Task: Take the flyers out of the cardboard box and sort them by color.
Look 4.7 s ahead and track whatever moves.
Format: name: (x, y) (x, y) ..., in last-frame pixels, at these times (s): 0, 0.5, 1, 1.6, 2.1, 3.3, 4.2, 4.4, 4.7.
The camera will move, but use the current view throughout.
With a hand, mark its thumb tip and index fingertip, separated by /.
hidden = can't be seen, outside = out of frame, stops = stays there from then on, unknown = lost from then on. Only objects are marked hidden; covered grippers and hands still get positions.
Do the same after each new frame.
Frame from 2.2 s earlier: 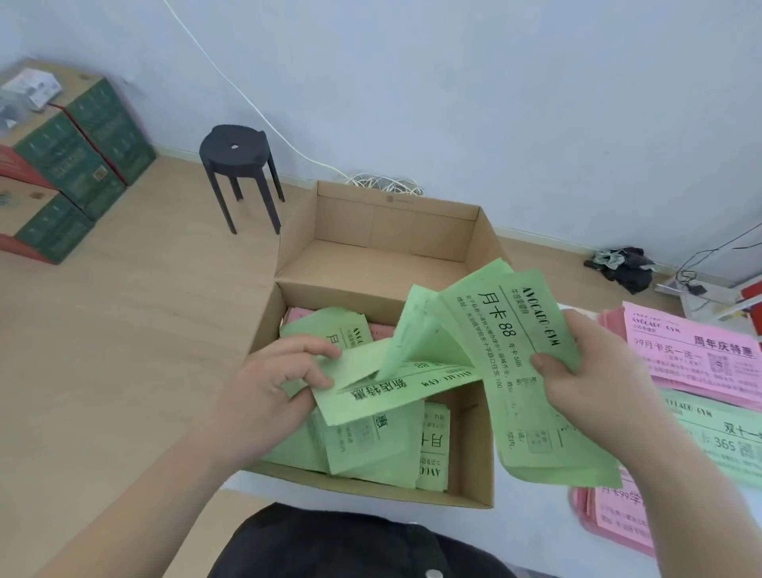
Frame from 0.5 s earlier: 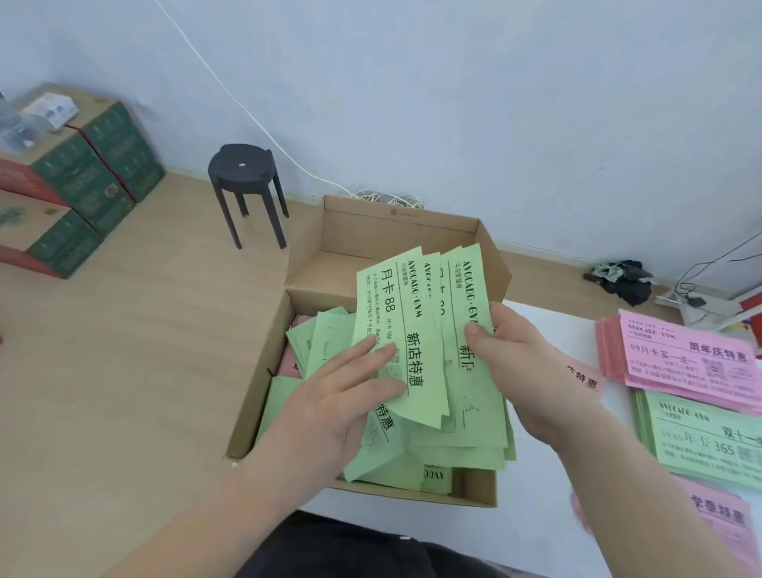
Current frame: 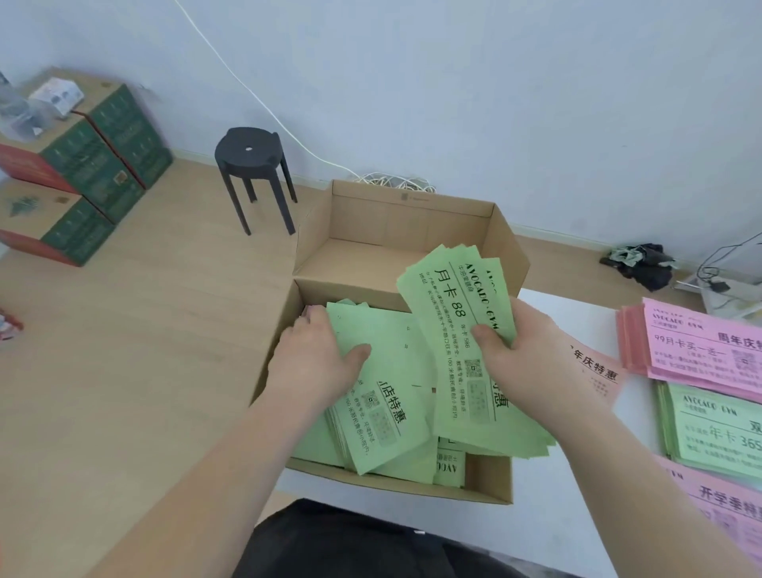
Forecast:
bunch of green flyers: (474, 352) (485, 353) (472, 364) (461, 373) (479, 365) (404, 390) (432, 373) (434, 385) (436, 382)
left hand: (362, 349)/(324, 320) (360, 340)/(347, 336) (416, 411)/(425, 426) (351, 374)/(382, 356) (361, 339)/(343, 320) (379, 339)/(378, 315) (354, 381)/(328, 360) (359, 381)/(327, 369) (349, 364)/(318, 308)
right hand: (481, 324)/(473, 317) (496, 327)/(492, 313) (482, 322)/(463, 311) (470, 345)/(461, 340) (495, 345)/(479, 333) (405, 347)/(405, 349) (446, 360)/(433, 314) (449, 373)/(430, 301) (455, 376)/(427, 333)

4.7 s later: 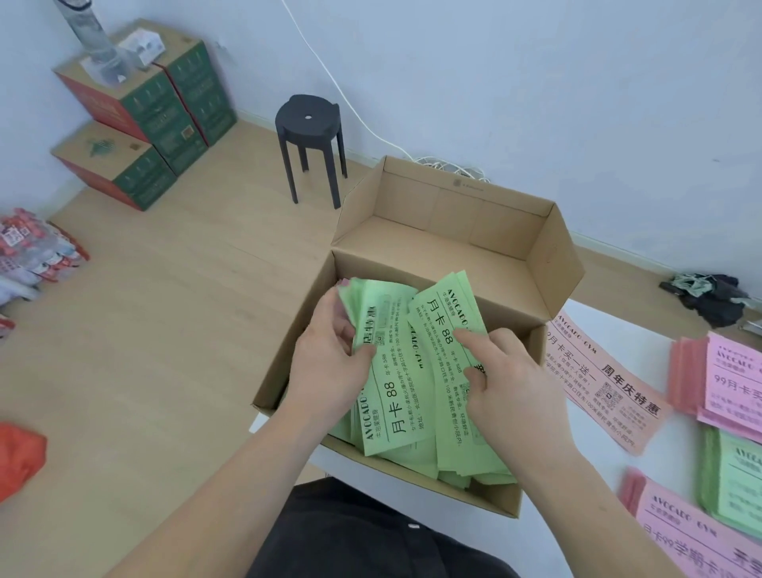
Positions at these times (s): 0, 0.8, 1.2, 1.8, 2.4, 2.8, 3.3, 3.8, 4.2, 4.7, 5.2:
bunch of green flyers: (458, 379) (448, 368) (461, 370) (474, 379) (462, 388) (468, 388) (476, 383) (469, 409) (454, 396) (448, 387) (448, 381)
left hand: (372, 344)/(351, 282) (371, 330)/(342, 256) (373, 338)/(341, 268) (387, 346)/(364, 270) (388, 338)/(392, 319) (390, 352)/(400, 344) (362, 299)/(370, 300) (439, 385)/(419, 361) (408, 353)/(395, 340) (375, 293)/(377, 297) (372, 317)/(377, 295)
right hand: (479, 376)/(457, 327) (462, 364)/(488, 276) (472, 369)/(497, 300) (486, 372)/(501, 322) (481, 379)/(494, 318) (485, 380)/(493, 336) (479, 363)/(482, 326) (449, 332)/(434, 347) (415, 363)/(425, 365) (478, 377)/(459, 351) (482, 376)/(461, 351)

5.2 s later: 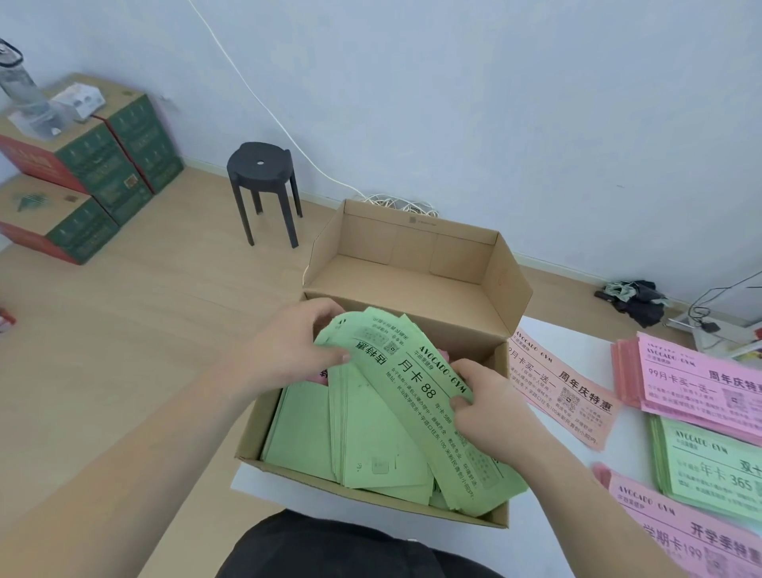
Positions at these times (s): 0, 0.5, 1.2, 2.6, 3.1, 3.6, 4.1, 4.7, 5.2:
bunch of green flyers: (429, 405) (435, 403) (436, 383) (400, 388) (445, 349) (604, 443) (710, 481) (709, 469) (722, 471)
left hand: (350, 352)/(353, 330) (379, 346)/(382, 331) (401, 355)/(418, 341) (364, 377)/(370, 363) (419, 334)/(421, 323) (620, 431)/(616, 410) (721, 466)/(717, 457) (749, 495)/(743, 463) (620, 453)/(638, 440)
right hand: (458, 396)/(437, 375) (448, 383)/(442, 357) (446, 370)/(428, 335) (448, 402)/(452, 390) (544, 387)/(552, 385) (759, 490)/(760, 481) outside outside (640, 444)/(631, 430)

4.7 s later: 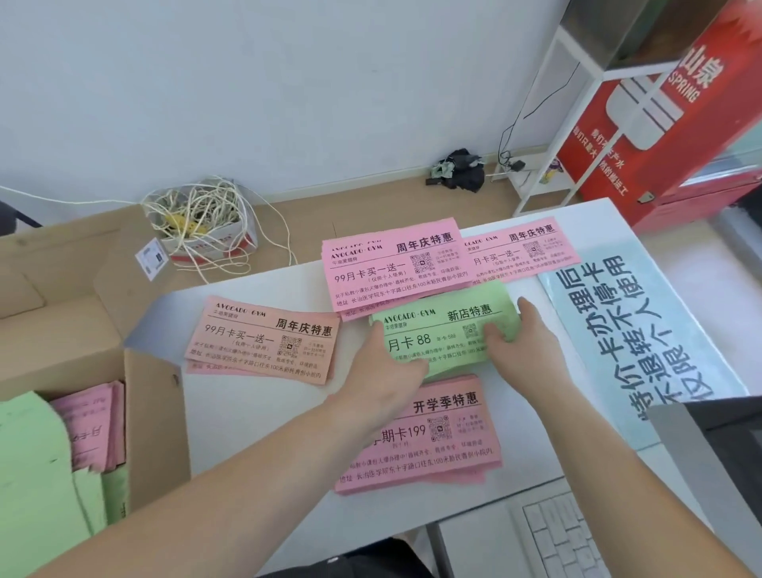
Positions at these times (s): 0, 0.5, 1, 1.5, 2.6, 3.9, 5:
bunch of green flyers: (33, 477) (33, 477) (4, 515) outside outside outside outside
left hand: (419, 361)/(414, 330) (173, 445)/(192, 417) outside outside outside outside outside
right hand: (490, 328)/(517, 308) (208, 415)/(191, 406) outside/(22, 457) outside outside outside outside

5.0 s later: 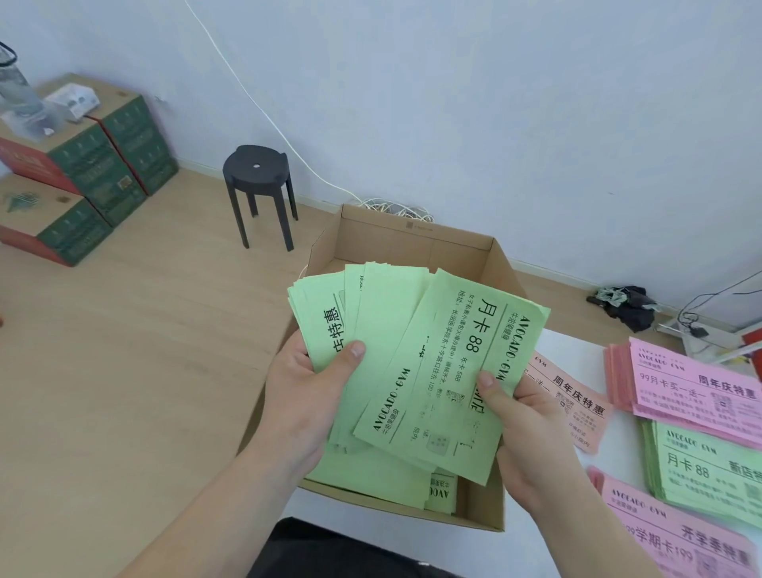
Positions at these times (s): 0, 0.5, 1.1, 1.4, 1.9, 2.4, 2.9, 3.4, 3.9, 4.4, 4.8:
bunch of green flyers: (423, 369) (429, 373) (465, 368) (500, 374) (525, 360) (473, 427) (465, 363) (466, 366) (438, 361) (444, 356) (435, 357)
left hand: (359, 348)/(358, 327) (391, 368)/(375, 332) (402, 351)/(399, 383) (361, 338)/(373, 356) (365, 308)/(364, 339) (421, 380)/(414, 357) (379, 359)/(370, 324) (368, 406)/(368, 382) (328, 370)/(366, 374) (365, 350)/(361, 320) (380, 334)/(382, 353)
right hand: (482, 380)/(471, 362) (473, 375)/(463, 350) (487, 374)/(476, 355) (520, 378)/(514, 357) (540, 341)/(526, 332) (437, 354)/(459, 382) (495, 352)/(482, 349) (495, 364)/(482, 353) (450, 357)/(435, 342) (450, 357)/(447, 341) (466, 356)/(453, 349)

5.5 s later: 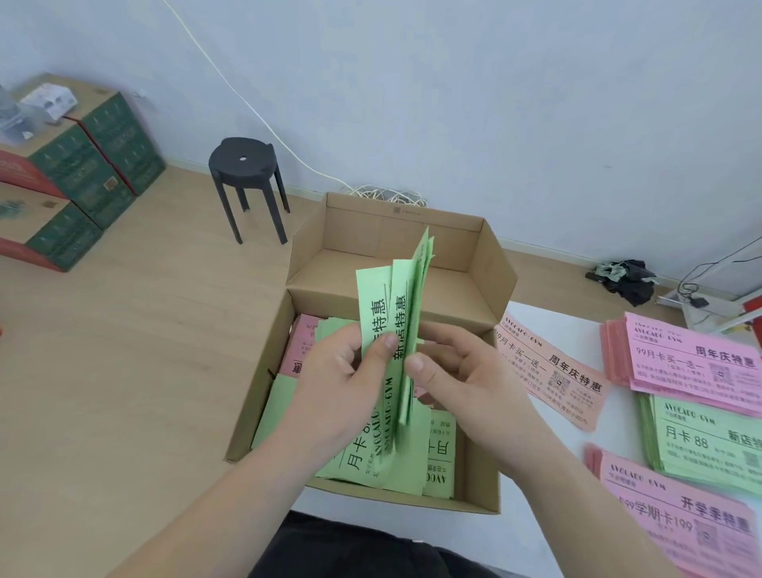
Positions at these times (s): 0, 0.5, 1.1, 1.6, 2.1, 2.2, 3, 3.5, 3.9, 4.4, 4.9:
bunch of green flyers: (405, 340) (446, 357) (438, 363) (428, 379) (408, 378) (408, 379) (397, 386) (404, 414) (381, 411) (389, 408) (353, 437)
left hand: (390, 334)/(410, 331) (355, 306)/(365, 312) (377, 377)/(382, 384) (332, 420)/(361, 369) (363, 378)/(350, 353) (363, 386)/(348, 336) (284, 245)/(341, 268) (407, 399)/(419, 363) (401, 392)/(432, 316) (344, 399)/(355, 410) (323, 403)/(343, 373)
right hand: (408, 354)/(409, 329) (465, 348)/(443, 345) (454, 341)/(432, 342) (435, 358)/(422, 362) (420, 366)/(416, 368) (418, 371)/(413, 369) (401, 374)/(386, 382) (392, 376)/(382, 390) (384, 412)/(397, 407) (376, 357)/(376, 383) (382, 413)/(378, 390)

